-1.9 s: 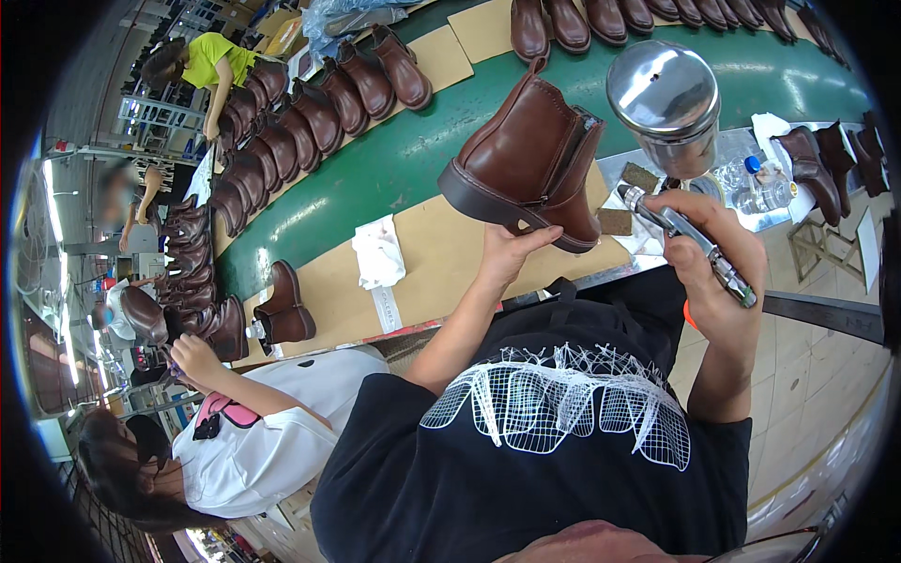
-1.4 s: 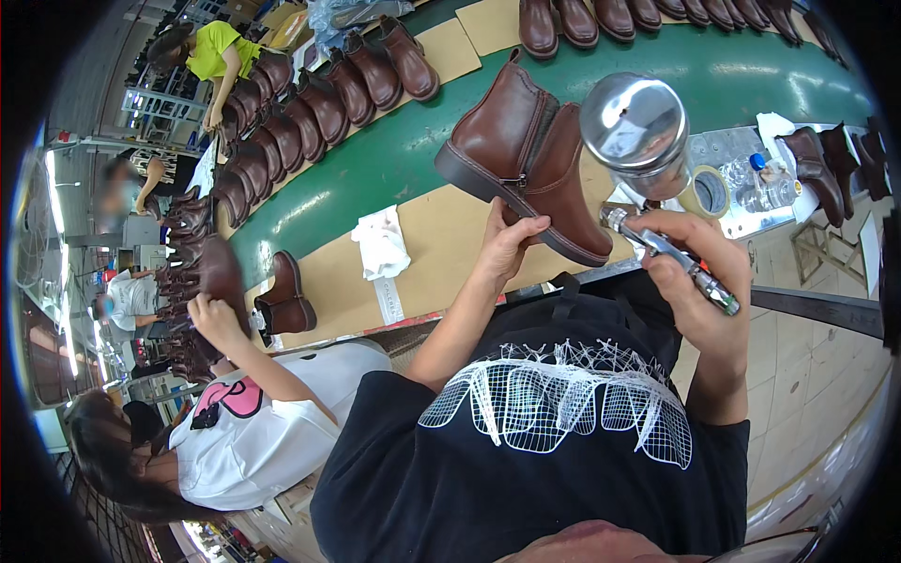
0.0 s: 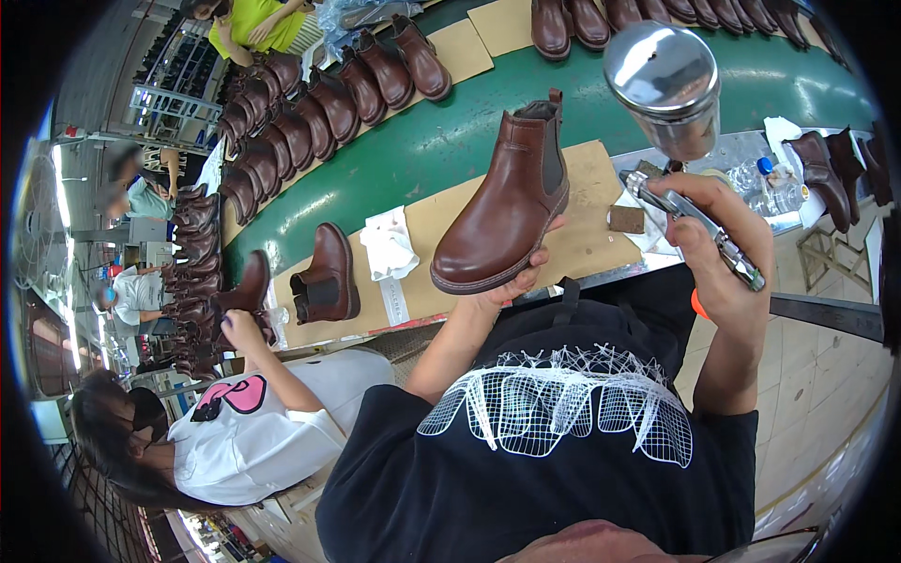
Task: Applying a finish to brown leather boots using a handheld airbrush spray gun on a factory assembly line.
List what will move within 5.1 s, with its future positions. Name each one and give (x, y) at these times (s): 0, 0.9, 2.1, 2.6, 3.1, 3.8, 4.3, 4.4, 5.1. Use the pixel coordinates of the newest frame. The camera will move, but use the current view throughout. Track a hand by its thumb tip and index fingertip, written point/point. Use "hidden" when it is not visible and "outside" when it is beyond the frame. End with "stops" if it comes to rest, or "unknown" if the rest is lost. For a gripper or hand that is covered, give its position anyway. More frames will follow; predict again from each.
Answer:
metal airbrush spray gun: (679, 166) (632, 215) (668, 231) (681, 228) (688, 205) (650, 245) (645, 231) (649, 227) (666, 215)
brown leather boot: (507, 201) (503, 209) (506, 222) (509, 232) (507, 229) (494, 213) (502, 216) (502, 217) (522, 200)
left hand: (490, 209)/(550, 207) (498, 213)/(574, 241) (485, 223)/(562, 255) (489, 234)/(561, 258) (486, 231)/(565, 265) (471, 221)/(557, 249) (479, 225)/(533, 209) (481, 226)/(535, 212) (487, 218)/(532, 213)
right hand: (669, 223)/(665, 194) (622, 275)/(627, 241) (659, 283)/(657, 257) (667, 281)/(668, 252) (678, 251)/(674, 227) (640, 291)/(641, 267) (629, 290)/(634, 256) (630, 289)/(635, 254) (655, 275)/(654, 243)

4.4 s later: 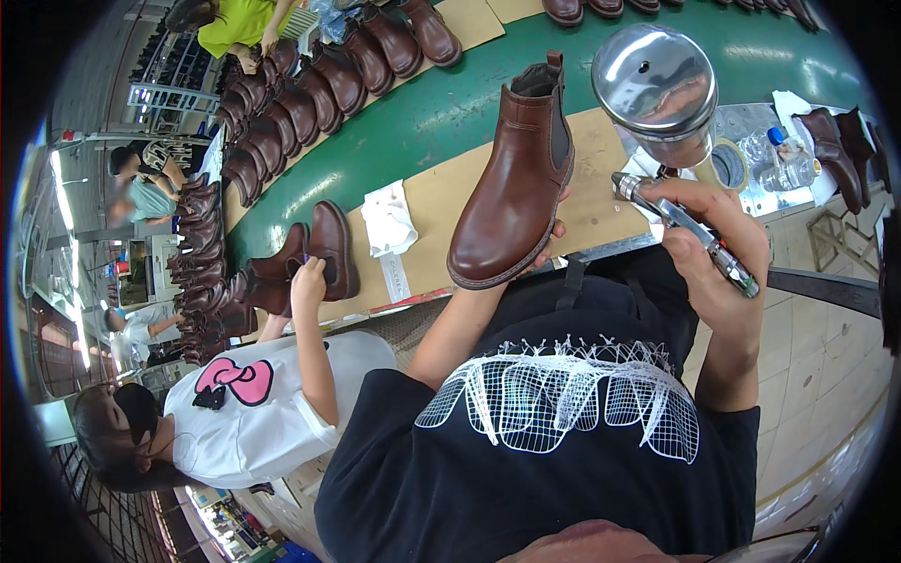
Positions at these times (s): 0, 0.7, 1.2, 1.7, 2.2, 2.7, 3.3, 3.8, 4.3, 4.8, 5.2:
metal airbrush spray gun: (672, 173) (688, 162) (699, 153) (689, 158) (674, 167) (679, 170) (662, 165) (694, 148) (699, 136) (690, 130) (686, 126)
brown leather boot: (514, 180) (534, 162) (543, 152) (544, 146) (538, 136) (536, 133) (521, 107) (525, 104) (521, 96) outside (515, 7)
left hand: (491, 189)/(547, 175) (498, 182)/(544, 178) (509, 177)/(545, 174) (512, 175)/(546, 172) (515, 172)/(544, 167) (519, 172)/(538, 160) (537, 167)/(515, 138) (536, 162)/(511, 136) (496, 123)/(529, 117) (525, 27)/(526, 32) (453, 61)/(463, 75)
right hand: (656, 238)/(659, 202) (681, 224)/(677, 193) (685, 199)/(683, 174) (682, 202)/(678, 178) (668, 216)/(667, 188) (669, 217)/(668, 195) (652, 215)/(648, 188) (678, 186)/(674, 165) (693, 174)/(683, 156) (688, 164)/(678, 153) (683, 159)/(672, 152)

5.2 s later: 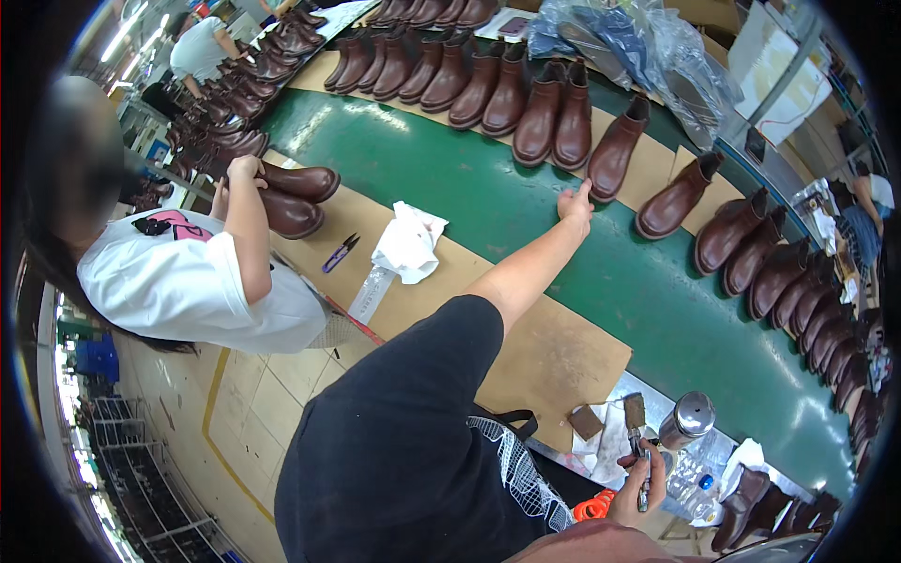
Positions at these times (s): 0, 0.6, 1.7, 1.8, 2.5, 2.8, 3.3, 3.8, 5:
metal airbrush spray gun: (667, 445) (667, 440) (650, 508) (653, 516) (637, 516) (621, 518) (576, 514) (557, 507) (618, 505)
brown leather boot: (617, 151) (629, 153) (570, 338) (557, 335) (536, 373) (535, 379) (539, 368) (532, 357) (536, 373)
left hand: (594, 180)/(586, 192) (630, 194)/(614, 192) (519, 360)/(563, 337) (522, 385)/(552, 336) (516, 423)/(532, 388) (516, 424)/(531, 390) (518, 424)/(534, 383) (518, 419)/(527, 370) (512, 425)/(528, 366)
right hand: (642, 460)/(642, 446) (646, 454)/(646, 440) (615, 524)/(629, 505) (617, 530)/(632, 509) (592, 535)/(615, 510) (573, 535)/(597, 515) (522, 535)/(557, 515) (503, 529)/(537, 509) (580, 517)/(596, 501)

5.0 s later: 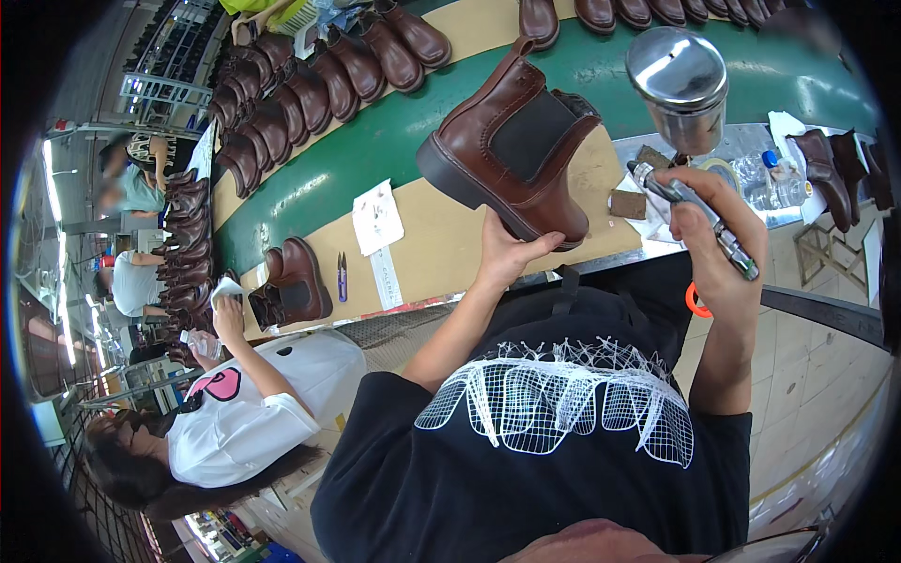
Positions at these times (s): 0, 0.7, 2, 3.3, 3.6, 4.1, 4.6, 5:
metal airbrush spray gun: (684, 160) (693, 144) (701, 154) (653, 213) (719, 153) (677, 190) (676, 188) (695, 166)
brown leather boot: (510, 152) (524, 161) (532, 181) (520, 165) (527, 167) (527, 164) (527, 165) (527, 171)
left hand: (563, 238)/(529, 186) (502, 206)/(517, 188) (491, 194)/(539, 194) (498, 192)/(544, 190) (498, 193)/(552, 193) (498, 193)/(555, 194) (501, 194)/(555, 195) (497, 196)/(548, 202)
right hand: (672, 207)/(667, 181) (683, 190)/(678, 164) (686, 197)/(684, 172) (642, 256)/(644, 229) (703, 205)/(695, 178) (663, 242)/(666, 214) (664, 235)/(663, 207) (682, 217)/(682, 188)

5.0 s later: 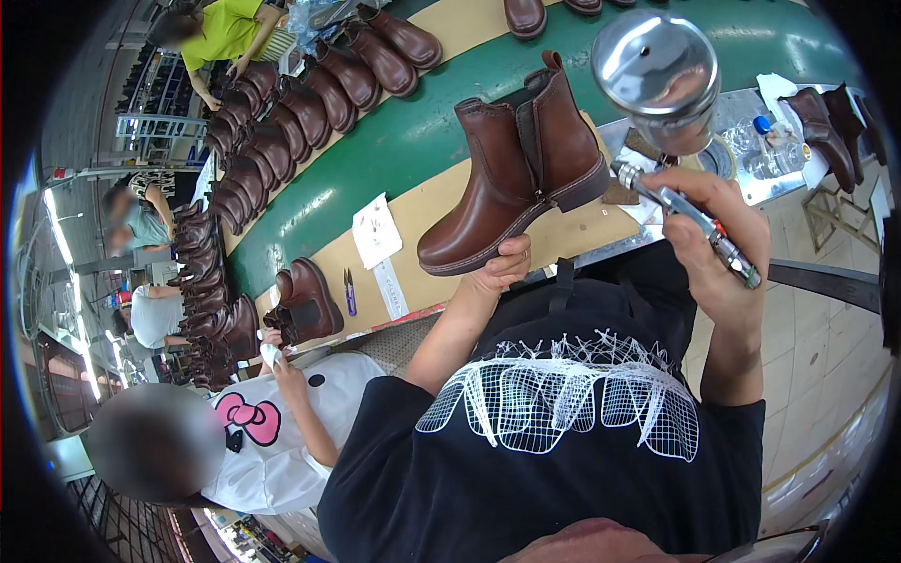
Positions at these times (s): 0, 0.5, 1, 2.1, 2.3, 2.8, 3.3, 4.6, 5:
metal airbrush spray gun: (673, 162) (694, 137) (692, 131) (618, 203) (623, 190) (607, 194) (619, 180) (621, 160) (621, 168)
brown leather boot: (518, 172) (518, 180) (519, 180) (476, 146) (467, 141) (462, 140) (489, 156) (507, 180) (496, 186)
left hand: (491, 199)/(542, 200) (490, 197)/(542, 199) (487, 197)/(541, 199) (509, 214)/(481, 175) (519, 216)/(477, 171) (516, 211)/(472, 170) (498, 219)/(487, 180) (454, 212)/(500, 184) (441, 204)/(508, 189)
right hand: (663, 217)/(662, 185) (683, 186)/(677, 158) (688, 172)/(675, 150) (615, 265)/(617, 222) (608, 261)/(611, 219) (594, 260)/(595, 220) (606, 238)/(609, 203) (611, 217)/(612, 187) (614, 230)/(610, 197)

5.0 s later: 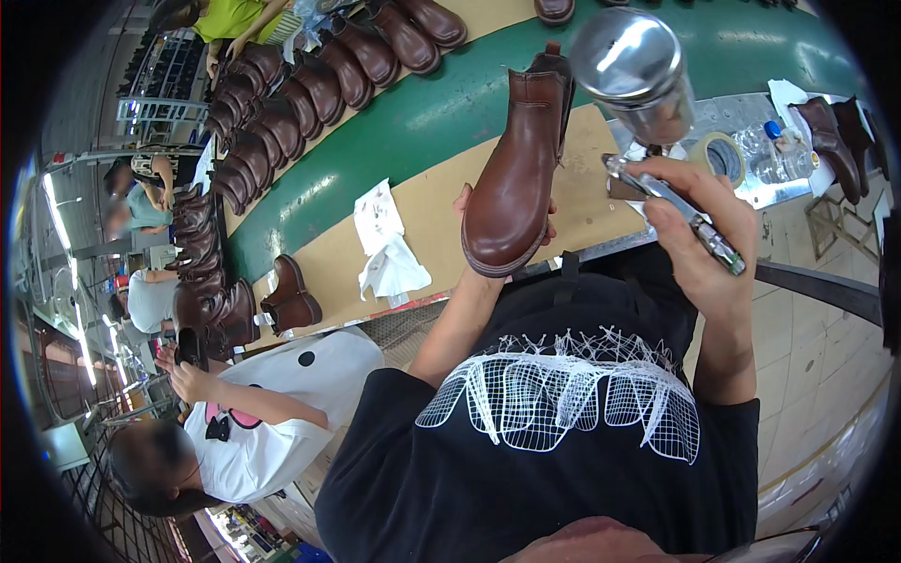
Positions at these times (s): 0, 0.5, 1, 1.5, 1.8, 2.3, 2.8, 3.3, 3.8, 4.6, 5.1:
metal airbrush spray gun: (657, 152) (648, 182) (634, 201) (630, 198) (626, 180) (636, 189) (655, 161) (650, 184) (671, 150) (665, 158) (611, 184)
brown leather boot: (518, 169) (509, 169) (501, 163) (498, 162) (503, 169) (499, 172) (518, 167) (513, 162) (526, 161) (507, 134) (490, 103)
left hand: (461, 185)/(530, 173) (469, 182)/(522, 177) (491, 185)/(529, 187) (493, 185)/(534, 188) (500, 187)/(540, 193) (487, 186)/(529, 186) (468, 185)/(531, 174) (470, 178)/(536, 172) (476, 192)/(522, 172) (518, 208)/(508, 163) (547, 193)/(511, 144)
right hand: (650, 211)/(645, 180) (633, 245)/(639, 205) (624, 263)/(630, 221) (620, 257)/(624, 219) (616, 246)/(621, 207) (628, 240)/(628, 209) (642, 217)/(644, 180) (637, 236)/(641, 210) (659, 214)/(655, 178) (646, 213)/(649, 186) (606, 245)/(612, 201)

